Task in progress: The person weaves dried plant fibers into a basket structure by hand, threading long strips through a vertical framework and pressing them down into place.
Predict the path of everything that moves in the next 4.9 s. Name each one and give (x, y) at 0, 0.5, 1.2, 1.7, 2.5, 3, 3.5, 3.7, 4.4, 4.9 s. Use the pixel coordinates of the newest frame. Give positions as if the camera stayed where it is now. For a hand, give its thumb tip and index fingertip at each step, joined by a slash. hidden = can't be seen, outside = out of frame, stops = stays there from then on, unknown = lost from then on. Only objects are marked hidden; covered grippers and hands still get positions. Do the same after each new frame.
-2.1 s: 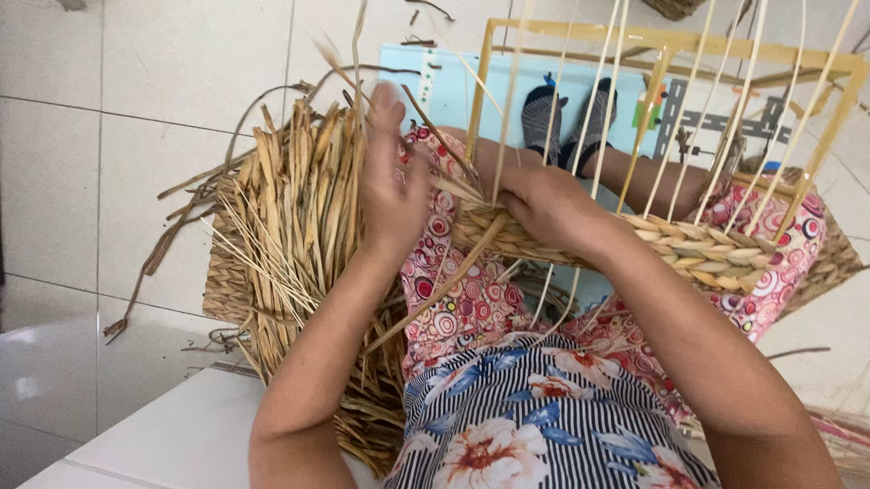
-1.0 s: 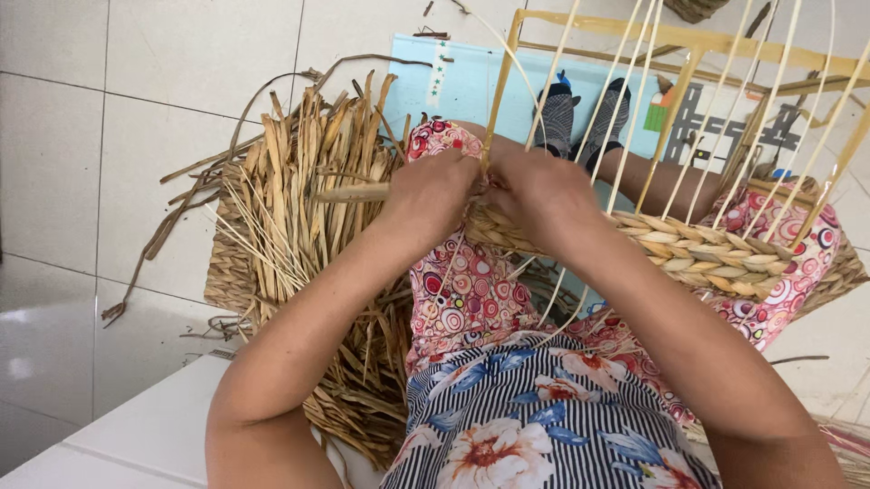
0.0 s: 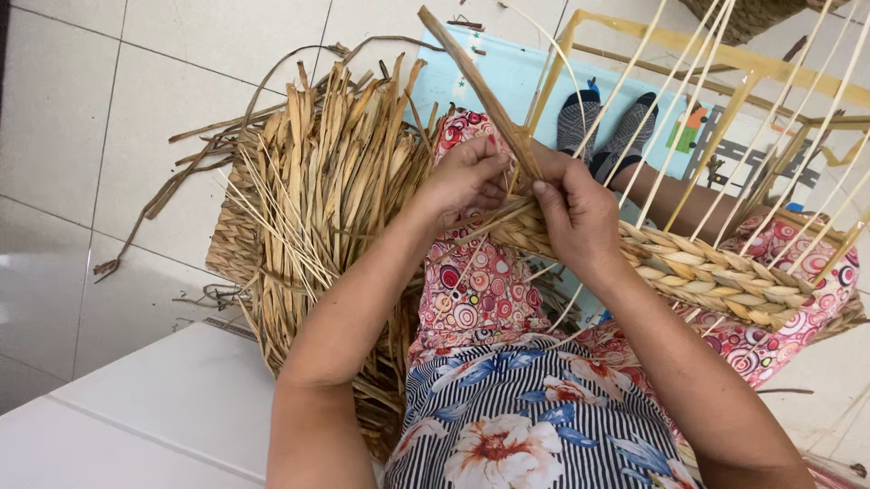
partly woven basket on a yellow frame: (680, 201) (683, 201) (667, 194) (667, 196) (617, 209) (652, 198) (673, 194) (669, 195) (672, 189) (670, 187)
long dried fiber strip: hidden hidden hidden hidden (373, 233) (265, 151) (509, 93) (539, 81) (461, 127) (461, 129)
left hand: (509, 159)/(511, 166) (508, 157)/(515, 151) (510, 155)/(509, 156) (373, 145)/(375, 147) (357, 306)/(353, 284) outside (495, 168)/(489, 190) (509, 159)/(510, 149) (496, 157)/(504, 153) (482, 150)/(485, 145)
right hand: (538, 183)/(538, 171) (522, 184)/(517, 176) (531, 181)/(527, 162) (543, 177)/(543, 157) (438, 208)/(435, 159) (539, 174)/(538, 154) (562, 189)/(563, 181) (537, 162)/(535, 139) (515, 164)/(510, 162) (505, 162)/(498, 139)

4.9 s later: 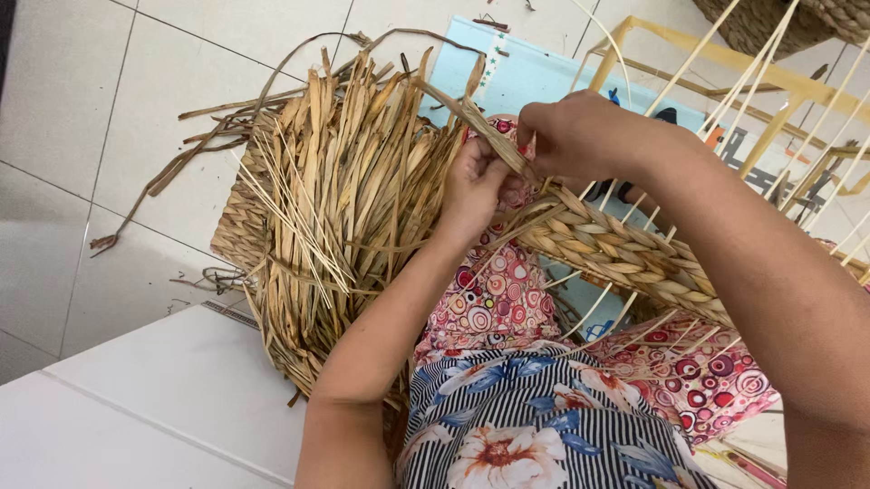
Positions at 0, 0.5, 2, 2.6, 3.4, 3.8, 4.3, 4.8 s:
partly woven basket on a yellow frame: (718, 215) (712, 210) (713, 215) (723, 221) (761, 232) (761, 226) (768, 224) (780, 225)
long dried fiber strip: (489, 133) (566, 138) (535, 145) (501, 168) (568, 147) (569, 143) (558, 139) (576, 133)
left hand: (508, 156)/(511, 152) (549, 268)/(539, 256) (537, 162)/(553, 174) (548, 180)/(568, 175) (601, 202)/(622, 196) (587, 200)/(588, 187) (576, 189)/(573, 182) (581, 192)/(617, 177)
right hand: (533, 171)/(527, 147) (576, 211)/(580, 203) (579, 175)/(580, 159) (567, 206)/(555, 171) (598, 303)/(576, 252) (613, 222)/(600, 224) (599, 190)/(601, 188) (632, 204)/(633, 165)

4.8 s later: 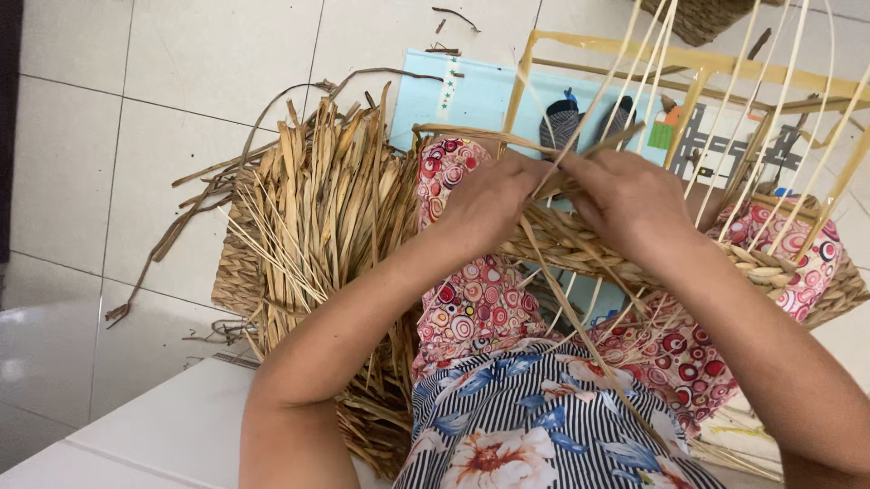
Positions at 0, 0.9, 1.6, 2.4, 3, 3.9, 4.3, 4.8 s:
long dried fiber strip: (506, 139) (637, 240) (728, 268) (712, 298) (734, 311) (718, 301) (752, 330) (748, 316)
left hand: (522, 192)/(553, 172) (535, 191)/(530, 188) (534, 189)/(536, 185) (517, 206)/(553, 188) (545, 212)/(565, 185) (560, 198)/(573, 186) (548, 208)/(558, 205) (551, 202)/(559, 187)
right hand: (572, 195)/(563, 158) (672, 255)/(708, 260) (575, 225)/(575, 200) (562, 290)/(560, 280) (593, 235)/(599, 227) (576, 229)/(565, 218) (629, 209)/(627, 182) (579, 230)/(583, 209)

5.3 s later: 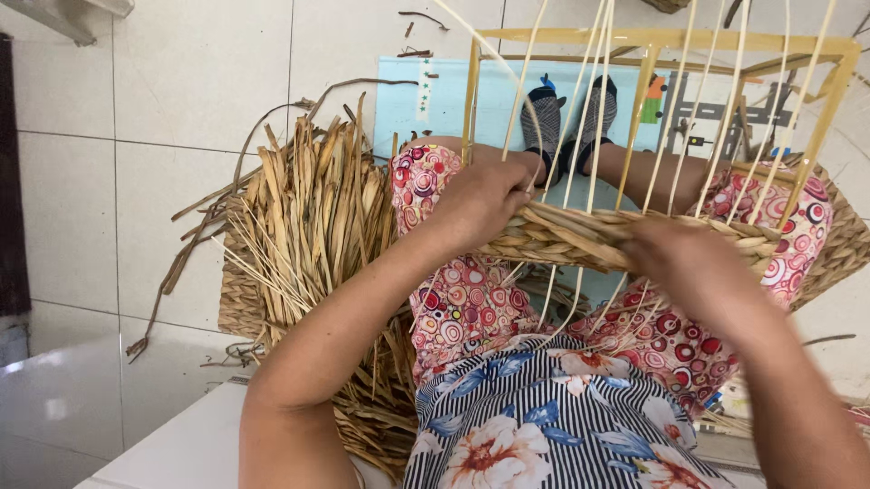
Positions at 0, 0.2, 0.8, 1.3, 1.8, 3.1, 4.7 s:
long dried fiber strip: (605, 251) (648, 266) (659, 266) (715, 302) hidden (599, 238) (648, 260)
left hand: (529, 194)/(521, 194) (525, 192)/(523, 190) (525, 180)/(537, 162) (533, 190)/(541, 187) (544, 193)/(541, 184) (541, 187)/(536, 186) (564, 191)/(567, 183)
right hand: (628, 256)/(635, 245) (708, 204)/(730, 163) (580, 210)/(583, 198) (582, 245)/(582, 231) (592, 196)/(596, 187) (614, 241)/(621, 236) (684, 192)/(679, 166)

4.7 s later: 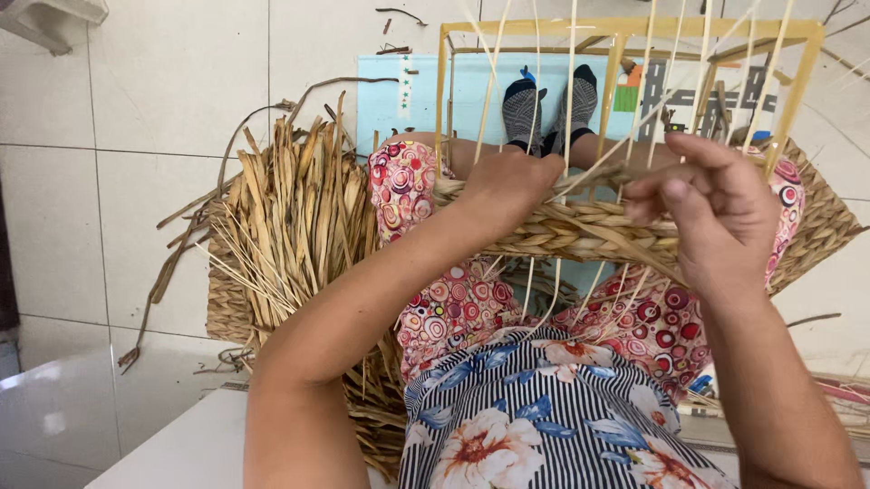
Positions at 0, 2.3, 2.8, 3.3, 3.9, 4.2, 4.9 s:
partly woven basket on a yellow frame: (605, 163) (539, 76) (627, 52) (574, 132) (586, 143) (594, 141) (606, 138)
long dried fiber strip: (625, 247) (601, 175) (611, 206) (617, 225) (618, 247) (615, 246) (628, 236)
left hand: (541, 183)/(542, 175) (442, 115)/(384, 72) (468, 90)/(417, 45) (440, 149)/(404, 117) (458, 176)/(413, 134) (467, 183)/(421, 138) (473, 176)/(420, 126)

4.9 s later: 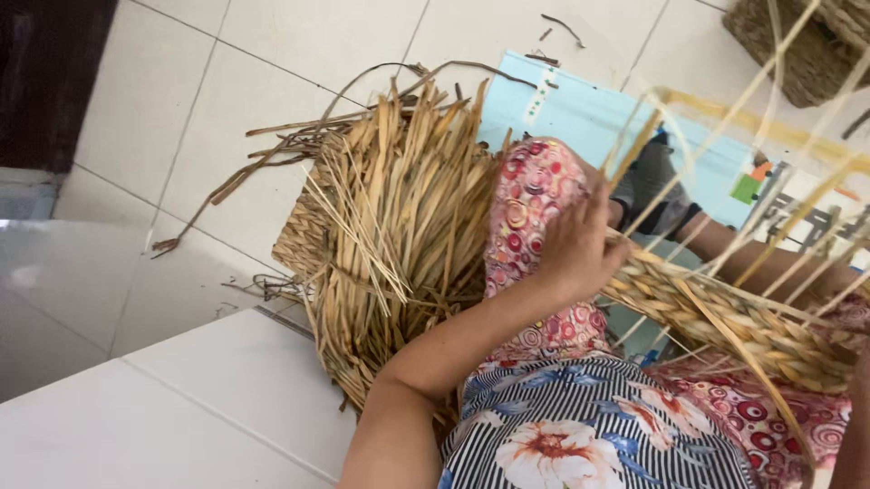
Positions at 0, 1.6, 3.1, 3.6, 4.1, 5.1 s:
partly woven basket on a yellow frame: (761, 258) (731, 252) (770, 256) (757, 265) (751, 269) (749, 262)
long dried fiber strip: (745, 357) (738, 351) (756, 348) (716, 323) (754, 388) (721, 323)
long dried fiber strip: hidden (451, 222) (816, 340) (861, 377) (869, 395) outside
left hand: (629, 243)/(597, 175) (457, 244)/(449, 240) (686, 286)/(687, 278) (686, 305)/(683, 293) (665, 281)/(666, 275) (679, 287)/(687, 278)
right hand: (869, 315)/(849, 315) (824, 314)/(835, 297) (770, 338)/(815, 299) (715, 323)/(714, 301) (708, 303)/(708, 289) (749, 312)/(759, 296)

